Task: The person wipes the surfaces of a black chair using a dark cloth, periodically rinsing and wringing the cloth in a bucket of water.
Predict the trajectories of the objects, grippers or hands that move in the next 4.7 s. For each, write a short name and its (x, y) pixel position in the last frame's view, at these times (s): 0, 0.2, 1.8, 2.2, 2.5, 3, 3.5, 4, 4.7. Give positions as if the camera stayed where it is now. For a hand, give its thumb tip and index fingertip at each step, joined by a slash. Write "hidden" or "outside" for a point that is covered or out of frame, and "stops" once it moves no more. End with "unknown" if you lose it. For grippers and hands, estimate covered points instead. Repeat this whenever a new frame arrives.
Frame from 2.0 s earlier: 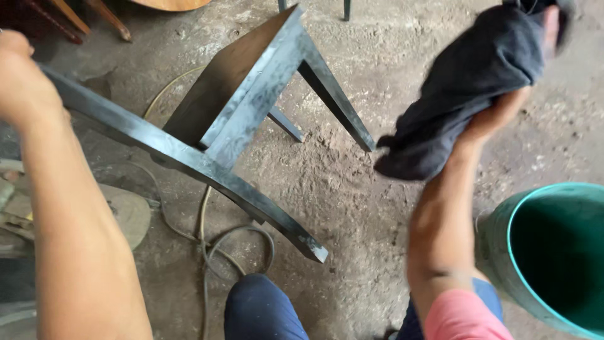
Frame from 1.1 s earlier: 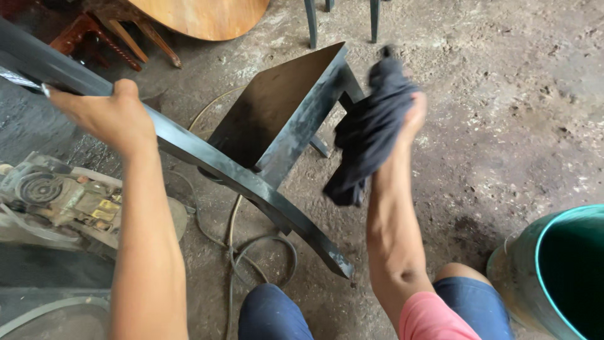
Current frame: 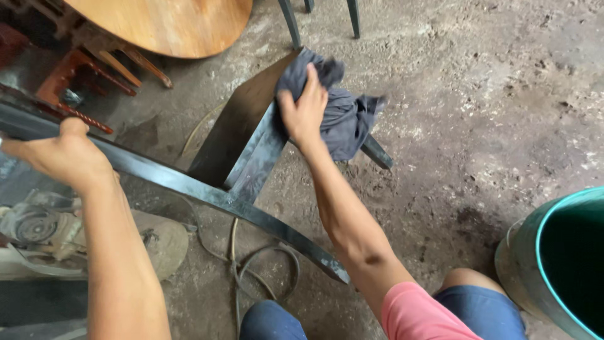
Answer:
black wooden chair: (243, 137) (246, 138) hidden hidden hidden (260, 168) (261, 197) (286, 183) (316, 143)
dark gray cloth: (330, 106) (293, 160) (290, 225) (293, 253) (341, 287) (394, 212) (275, 226) (285, 206) (285, 206)
left hand: (80, 133)/outside (92, 139)/(32, 131) unknown
right hand: (284, 93)/(312, 65) (268, 161)/(276, 124) (305, 208)/(302, 193) (294, 246)/(293, 229) (334, 261)/(345, 259) (440, 171)/(431, 145) (277, 188)/(272, 167) (351, 126)/(373, 131) (400, 144)/(429, 157)

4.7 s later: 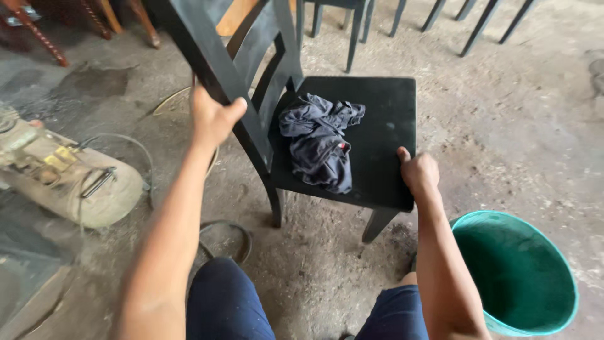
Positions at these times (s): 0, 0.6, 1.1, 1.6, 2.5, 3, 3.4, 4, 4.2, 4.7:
black wooden chair: (326, 137) (301, 149) (295, 140) (295, 140) (284, 87) (284, 86) (289, 87) (288, 96) stops
dark gray cloth: (319, 140) (319, 140) (353, 152) (412, 199) (265, 129) (349, 91) (246, 144) (285, 163) (267, 158) (268, 162)
left hand: (239, 100)/(228, 77) (266, 114)/(256, 77) (345, 164)/(346, 139) (327, 221)/(329, 172) (270, 85)/(258, 74) (266, 76)/(260, 67) (258, 68)/(258, 65) (271, 80)/(262, 63) (275, 84)/(263, 62) (276, 86)/(257, 67)
right hand: (397, 149)/(412, 166) (305, 197)/(323, 216) (393, 179)/(398, 171) (441, 195)/(412, 176) (258, 151)/(268, 123) (339, 99)/(345, 79) (236, 164)/(227, 143) (287, 165)/(286, 146) (266, 154)/(267, 146) (263, 167)/(264, 144)

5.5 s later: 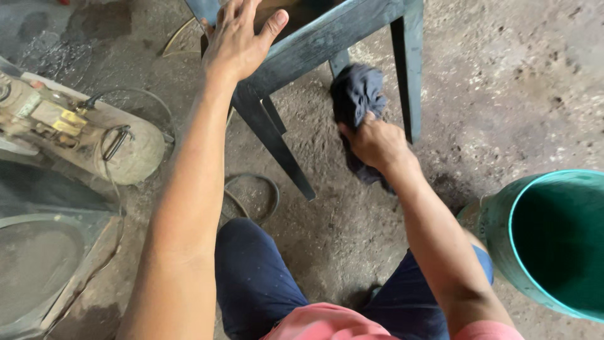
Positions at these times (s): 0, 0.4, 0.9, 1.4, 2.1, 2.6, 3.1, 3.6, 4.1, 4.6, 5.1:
dark gray cloth: (361, 113) (377, 138) (287, 140) (296, 136) (358, 146) (333, 152) (385, 158) (315, 158) (288, 151) (278, 150) (301, 168)
left hand: (283, 22)/outside (284, 20)/outside (291, 34)/(265, 3) (297, 43)/(263, 2) (284, 23)/outside (285, 21)/outside (285, 23)/outside (289, 24)/outside (293, 32)/outside (294, 31)/outside unknown
right hand: (342, 122)/(370, 130) (423, 117)/(394, 115) (267, 123)/(276, 114) (276, 141)/(281, 112) (423, 137)/(379, 107) (332, 195)/(336, 122) (381, 182)/(406, 134) (313, 144)/(312, 113) (274, 139)/(276, 127) (282, 161)/(266, 128) (272, 163)/(279, 149)

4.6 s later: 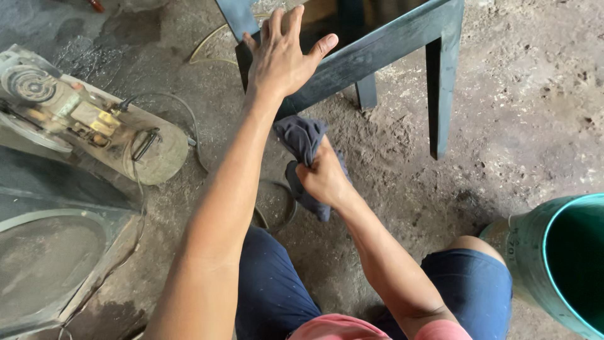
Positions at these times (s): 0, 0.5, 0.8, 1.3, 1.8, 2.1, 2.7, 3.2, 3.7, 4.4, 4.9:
black wooden chair: (349, 38) (341, 39) (337, 39) (328, 40) (332, 22) (327, 19) (334, 17) (320, 19) (320, 8) (306, 26) (312, 19)
dark gray cloth: (306, 156) (322, 175) (339, 206) (375, 122) (286, 114) (293, 109) (372, 88) (334, 134) (342, 146) (299, 153) (293, 152)
right hand: (309, 167)/(296, 134) (293, 167)/(301, 154) (328, 205)/(334, 193) (353, 125)/(374, 96) (276, 128)/(272, 110) (289, 126)/(283, 110) (327, 110)/(326, 87) (324, 137)/(349, 126) (310, 78)/(330, 43) (233, 133)/(240, 118) (232, 164)/(230, 154)

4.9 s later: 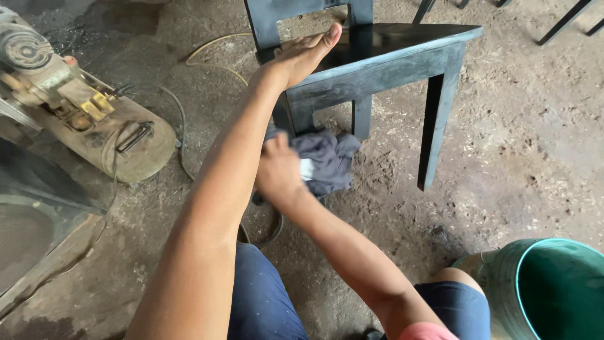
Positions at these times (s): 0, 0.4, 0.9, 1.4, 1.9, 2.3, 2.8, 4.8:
black wooden chair: (363, 55) (369, 58) (378, 60) (381, 59) (375, 62) (374, 58) (370, 54) hidden
dark gray cloth: (319, 162) (320, 161) (427, 102) (420, 101) (417, 121) (467, 118) (415, 169) (394, 149)
left hand: (334, 36)/(331, 26) (336, 38)/(335, 26) (358, 77)/(335, 64) (356, 102)/(341, 61) (352, 108)/(340, 67) (348, 101)/(339, 65) (339, 80)/(330, 52) unknown
right hand: (259, 165)/(258, 156) (263, 143)/(264, 138) (429, 101)/(429, 87) (413, 95)/(423, 91) (425, 93)/(431, 88) (521, 79)/(526, 76) (414, 156)/(426, 149) (393, 153)/(398, 135)

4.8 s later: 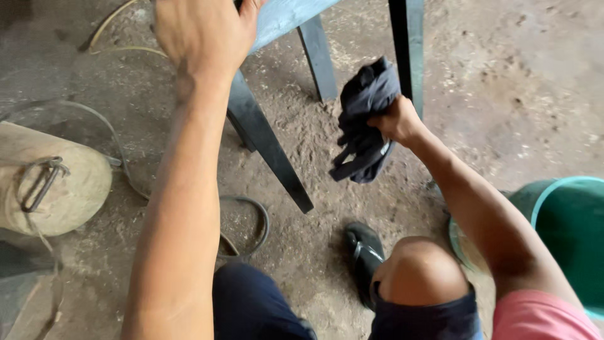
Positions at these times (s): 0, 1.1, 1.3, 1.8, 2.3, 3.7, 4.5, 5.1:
black wooden chair: hidden (321, 9) (318, 9) (301, 2) (330, 10) (334, 10) (330, 8) (335, 10)
dark gray cloth: (366, 118) (279, 76) (275, 61) (231, 94) (262, 99) (257, 117) (249, 97) (241, 114)
right hand: (366, 124)/(367, 99) (293, 45)/(285, 51) (228, 38)/(220, 30) (223, 80)/(207, 64) (223, 102)/(216, 76) (256, 113)/(247, 106) (225, 65)/(226, 61) (236, 84)/(233, 75)

